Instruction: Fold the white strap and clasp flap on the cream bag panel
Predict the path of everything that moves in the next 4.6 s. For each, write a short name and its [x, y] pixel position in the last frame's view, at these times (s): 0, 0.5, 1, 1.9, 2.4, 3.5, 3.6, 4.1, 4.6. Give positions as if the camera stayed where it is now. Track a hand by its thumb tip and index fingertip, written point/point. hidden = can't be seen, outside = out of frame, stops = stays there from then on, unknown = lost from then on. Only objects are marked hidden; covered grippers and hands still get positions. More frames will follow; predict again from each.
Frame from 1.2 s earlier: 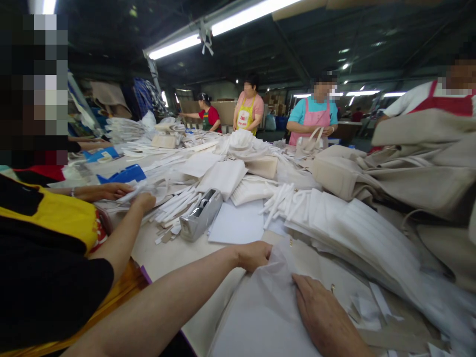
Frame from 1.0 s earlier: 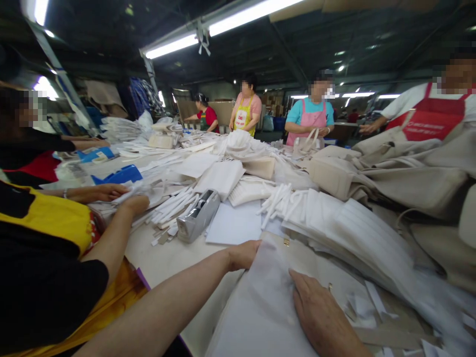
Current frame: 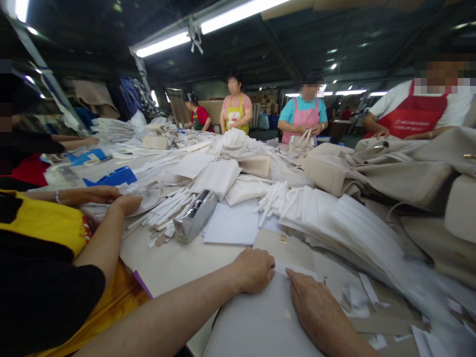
white tissue sheet: [262, 317] [266, 316] [266, 315] [278, 315] [278, 313] [298, 331] [289, 333] stops
left hand: [276, 273]/[274, 272] [274, 277]/[274, 269] [274, 285]/[270, 271] [263, 288]/[267, 263] [258, 286]/[265, 263] [299, 324]/[289, 291] [301, 340]/[298, 290] outside/[297, 296] outside/[298, 298]
right hand: [295, 287]/[287, 272] [297, 276]/[292, 278] [296, 280]/[295, 288] [304, 270]/[312, 294] [313, 279]/[321, 303] [322, 298]/[319, 303] [323, 298]/[320, 303] [330, 302]/[323, 286] [299, 316]/[289, 288]

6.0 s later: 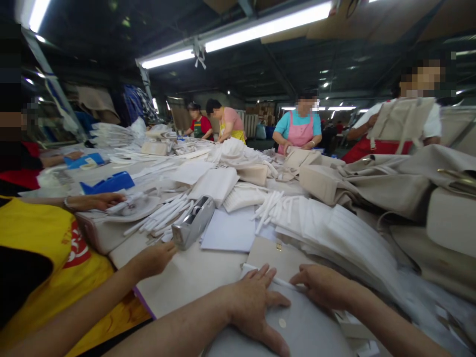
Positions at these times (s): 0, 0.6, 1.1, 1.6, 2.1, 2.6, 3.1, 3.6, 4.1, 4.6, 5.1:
white foam strip: [274, 279] [276, 281] [278, 283] [281, 285] stops
right hand: [311, 290]/[292, 290] [311, 285]/[293, 285] [286, 312]/[284, 308] [289, 326]/[288, 318] [288, 326]/[287, 320] [288, 323]/[286, 322] [293, 330]/[287, 336] [290, 324]/[285, 326] [293, 327]/[286, 330] [295, 337]/[288, 350] [290, 344]/outside

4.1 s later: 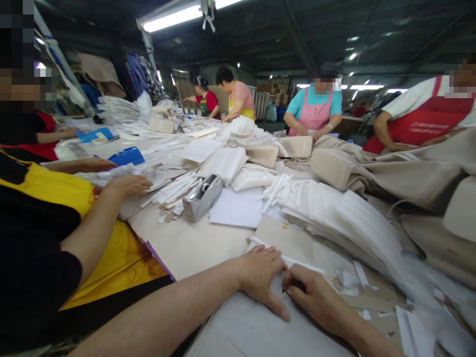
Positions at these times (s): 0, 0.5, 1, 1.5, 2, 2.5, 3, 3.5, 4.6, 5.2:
cream bag with gold clasp flap: [286, 250] [286, 250] [286, 250] [286, 250] [286, 250] [286, 250] [285, 245] [284, 252] [292, 260] [292, 263]
white foam strip: [287, 259] [287, 258] [287, 258] [287, 258] [286, 258] [287, 257] [288, 258] [257, 239] hidden hidden
left hand: [293, 328]/[287, 272] [292, 327]/[288, 269] [292, 327]/[288, 268] [291, 329]/[288, 269] [292, 328]/[288, 269] [292, 328]/[288, 267] [292, 329]/[289, 268] [291, 325]/[296, 264] [287, 333]/[283, 311] [298, 322]/[285, 303]
right hand: [295, 291]/[288, 292] [295, 298]/[288, 307] [290, 303]/[287, 316] [289, 301]/[284, 316] [293, 300]/[282, 303] [307, 251]/[298, 250] [287, 220]/[291, 216] [292, 251]/[294, 260] [293, 278]/[295, 290] [293, 281]/[293, 291]

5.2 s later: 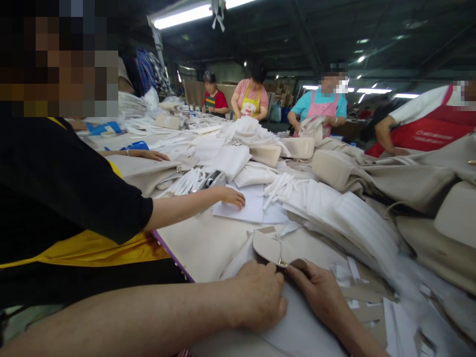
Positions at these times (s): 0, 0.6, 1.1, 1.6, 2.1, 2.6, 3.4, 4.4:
cream bag with gold clasp flap: [289, 252] [288, 252] [282, 254] [283, 259] [282, 259] [278, 259] [271, 266] [272, 264]
left hand: [291, 300]/[280, 286] [289, 302]/[285, 284] [276, 310]/[278, 303] [271, 318]/[267, 319] [272, 321]/[264, 319] [259, 292]/[264, 281] outside/[249, 354] outside
right hand: [289, 267]/[288, 277] [287, 270]/[287, 281] [283, 274]/[286, 288] [286, 287]/[275, 287] [291, 292]/[273, 287] [285, 288]/[273, 283] [283, 281]/[284, 286] [280, 289]/[276, 283]

